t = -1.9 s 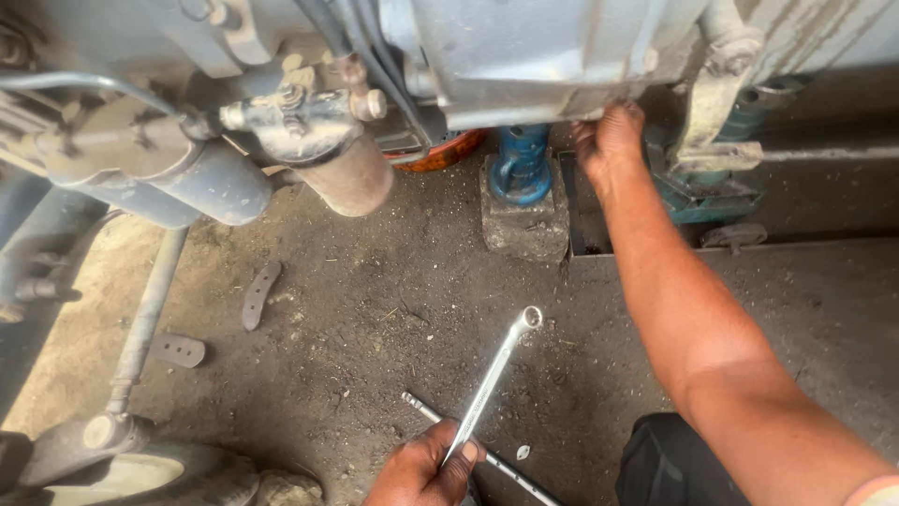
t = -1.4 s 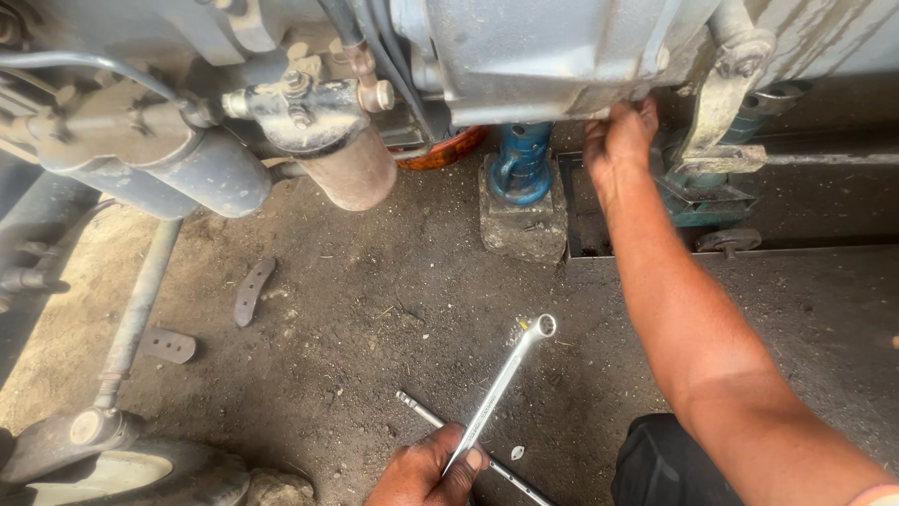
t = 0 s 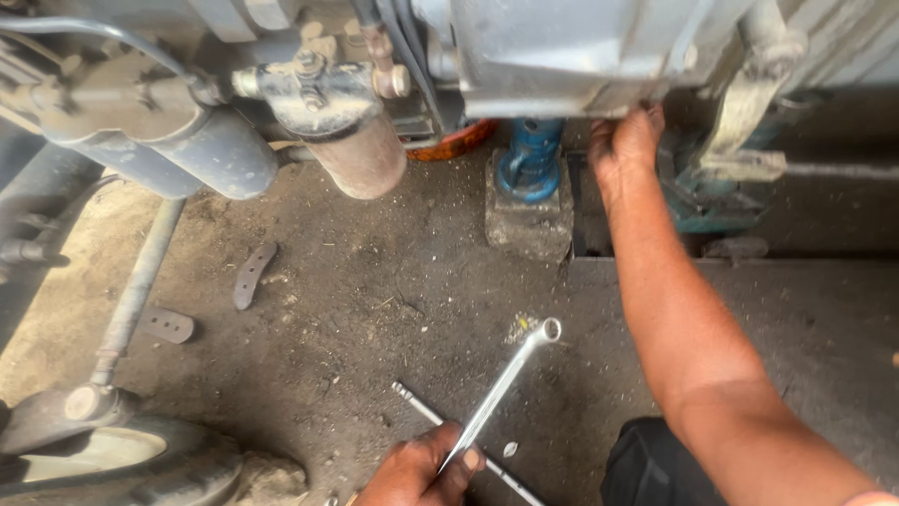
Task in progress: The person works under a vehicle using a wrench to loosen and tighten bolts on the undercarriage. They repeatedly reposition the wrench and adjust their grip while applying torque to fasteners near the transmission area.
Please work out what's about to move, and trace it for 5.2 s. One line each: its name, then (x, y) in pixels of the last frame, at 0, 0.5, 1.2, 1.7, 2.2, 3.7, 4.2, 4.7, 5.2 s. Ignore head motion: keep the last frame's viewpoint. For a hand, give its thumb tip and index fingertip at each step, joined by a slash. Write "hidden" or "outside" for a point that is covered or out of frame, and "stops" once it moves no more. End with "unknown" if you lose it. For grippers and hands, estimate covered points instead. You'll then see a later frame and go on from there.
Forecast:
silver double-ended ring wrench: (487, 408) (493, 408) (491, 400) (486, 403) (482, 414) (479, 367) (570, 312) (675, 240) (635, 188)
left hand: (463, 459)/(475, 463) (478, 446)/(481, 444) (462, 419)/(460, 423) (467, 418)/(465, 421) (459, 426)/(458, 427) (475, 415)/(491, 414) (422, 449)/(419, 422) (228, 191)/(186, 146) (354, 207)/(357, 205)
right hand: (627, 88)/(637, 77) (630, 94)/(630, 80) (617, 97)/(622, 86) (618, 95)/(634, 76) (620, 92)/(632, 80) (525, 309)/(497, 314) (562, 302)/(542, 288) (661, 237)/(652, 215) (626, 196)/(625, 193)

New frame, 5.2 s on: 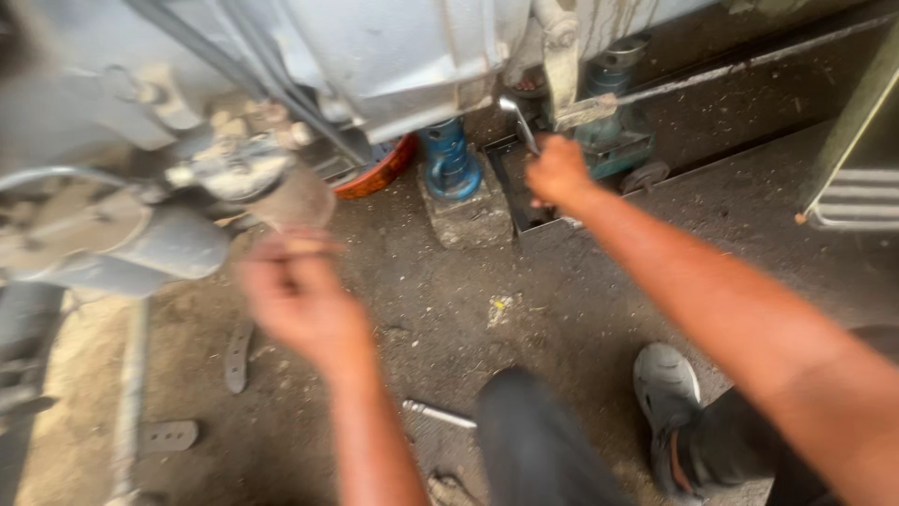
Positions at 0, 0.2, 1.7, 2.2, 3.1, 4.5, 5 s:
silver double-ended ring wrench: (537, 155) (519, 138) (498, 157) (520, 160) (512, 124) (686, 264) (687, 266)
left hand: (303, 240)/(306, 239) (474, 261)/(475, 254) (530, 338)/(533, 327) (545, 330)/(542, 318) (517, 310)/(520, 298) (465, 88)/(465, 90) (467, 90)/(464, 93)
right hand: (532, 163)/(531, 161) (514, 142)/(518, 145) (488, 122)/(489, 120) (486, 126)/(492, 133) (503, 109)/(502, 125) (657, 255)/(687, 268) (660, 255)/(686, 271)

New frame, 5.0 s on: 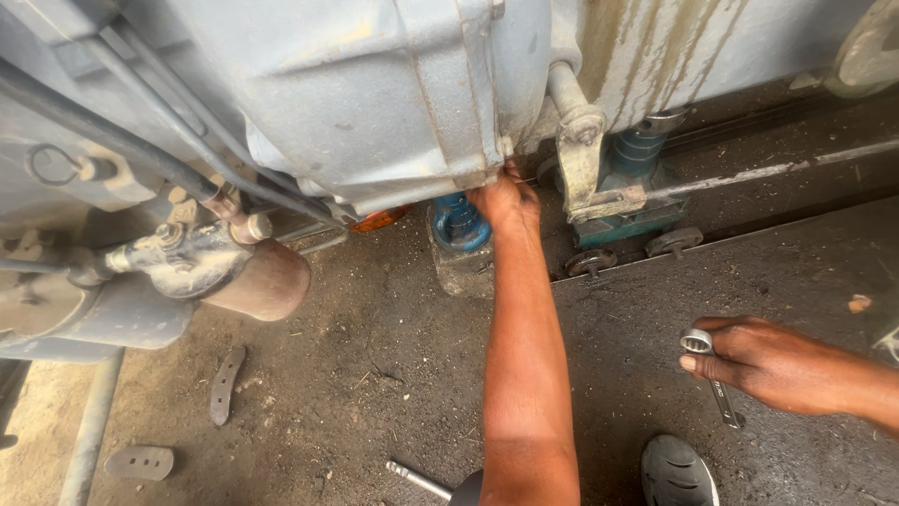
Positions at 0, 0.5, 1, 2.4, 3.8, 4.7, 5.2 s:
silver double-ended ring wrench: (715, 381) (710, 379) (702, 380) (707, 385) (707, 389) (698, 389) (697, 390)
right hand: (683, 364)/(714, 384) (677, 364)/(710, 381) (671, 367)/(709, 386) (678, 371)/(703, 384) (681, 374)/(702, 386) (671, 378)/(692, 387) (671, 376)/(695, 386)

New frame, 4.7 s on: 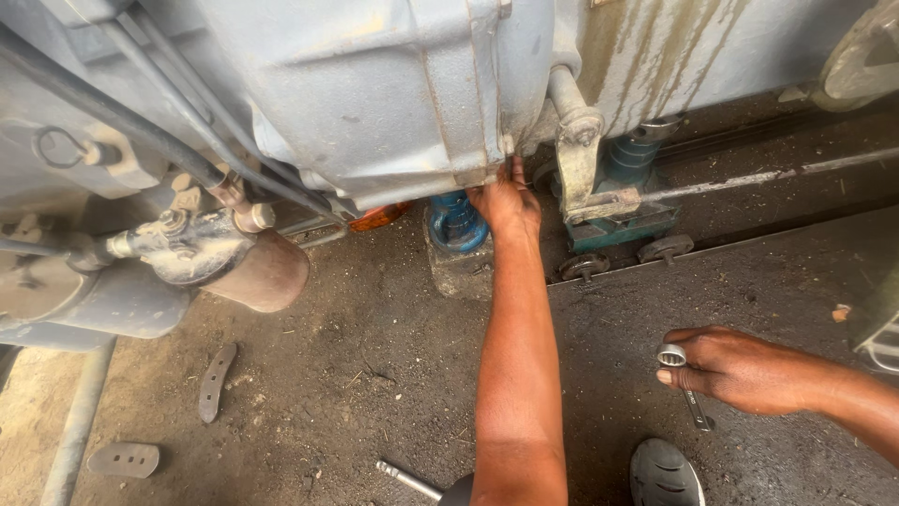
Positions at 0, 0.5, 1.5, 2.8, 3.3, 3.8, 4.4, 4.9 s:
silver double-ended ring wrench: (687, 391) (687, 392) (680, 388) (684, 365) (669, 320) outside outside outside
left hand: (483, 149)/(472, 150) (479, 148)/(477, 148) (549, 303)/(549, 306) (454, 310)/(458, 297) (321, 330)/(314, 304) (233, 237)/(162, 209) (235, 208)/(190, 211) (193, 203)/(177, 207)
right hand: (661, 379)/(681, 389) (662, 377)/(684, 388) (657, 377)/(676, 388) (626, 342)/(616, 330) (655, 339)/(636, 319) (722, 62)/(731, 24) outside outside

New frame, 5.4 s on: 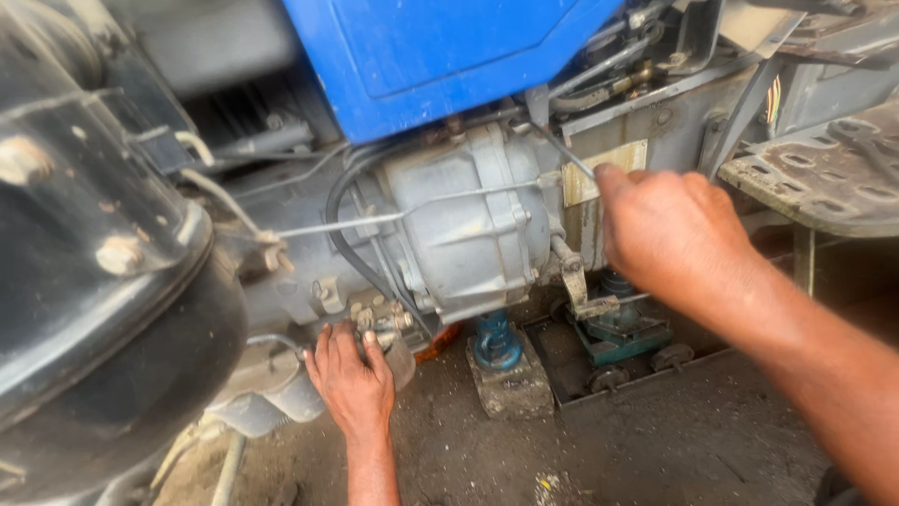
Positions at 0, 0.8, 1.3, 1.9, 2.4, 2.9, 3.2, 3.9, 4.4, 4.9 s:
silver double-ended ring wrench: (590, 174) (550, 188) (559, 197) (542, 205) (564, 210) (567, 147) (569, 113) (534, 208) (568, 182) (552, 206)
left hand: (368, 333)/(350, 322) (361, 325)/(348, 315) (362, 313)/(357, 318) (363, 295)/(363, 310) stops
right hand: (634, 208)/(622, 201) (574, 236)/(589, 229) (536, 262)/(558, 259) (560, 263)/(542, 261) (551, 269)/(583, 268) (543, 158)/(572, 178) (544, 112)/(571, 142) (516, 262)/(546, 260) (561, 199)/(574, 202) (553, 258)/(559, 250)

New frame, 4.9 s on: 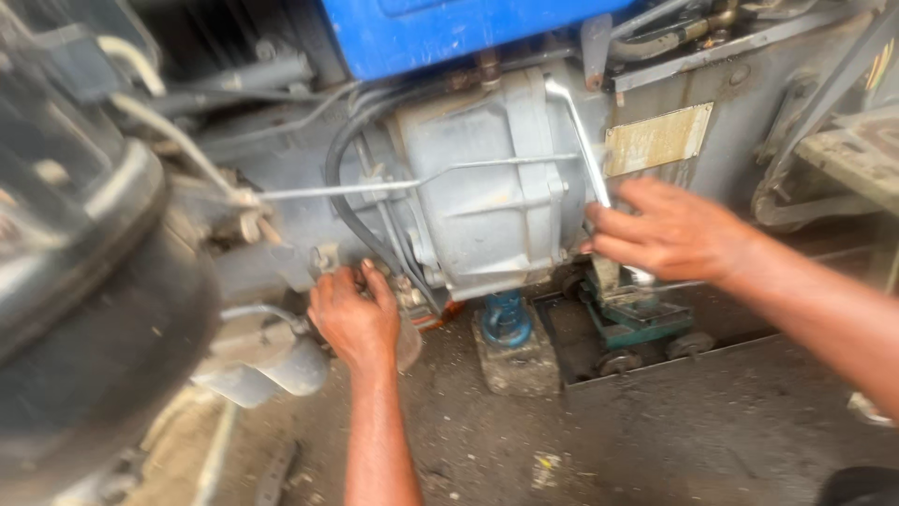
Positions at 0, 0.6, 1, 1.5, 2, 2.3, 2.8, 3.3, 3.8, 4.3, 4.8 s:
silver double-ended ring wrench: (596, 177) (616, 138) (604, 172) (608, 189) (627, 444) (635, 443) (637, 447) (706, 167) (616, 62) (608, 178) (614, 161)
left hand: (367, 268)/(363, 283) (363, 268)/(357, 277) (449, 254)/(448, 240) (522, 130)/(534, 102) (532, 98)/(531, 100) (527, 99)/(527, 98) (518, 101)/(525, 101) (433, 201)/(426, 178) (404, 313)/(372, 284) (407, 320)/(376, 285) (475, 368)/(447, 340)
right hand: (590, 239)/(599, 230) (600, 173)/(637, 167) (576, 221)/(611, 211) (607, 261)/(602, 251) (619, 489)/(634, 491) (624, 484)/(635, 489) (625, 490)/(641, 496) (700, 205)/(717, 211) (586, 90)/(626, 111) (595, 243)/(631, 225) (585, 219)/(626, 207)

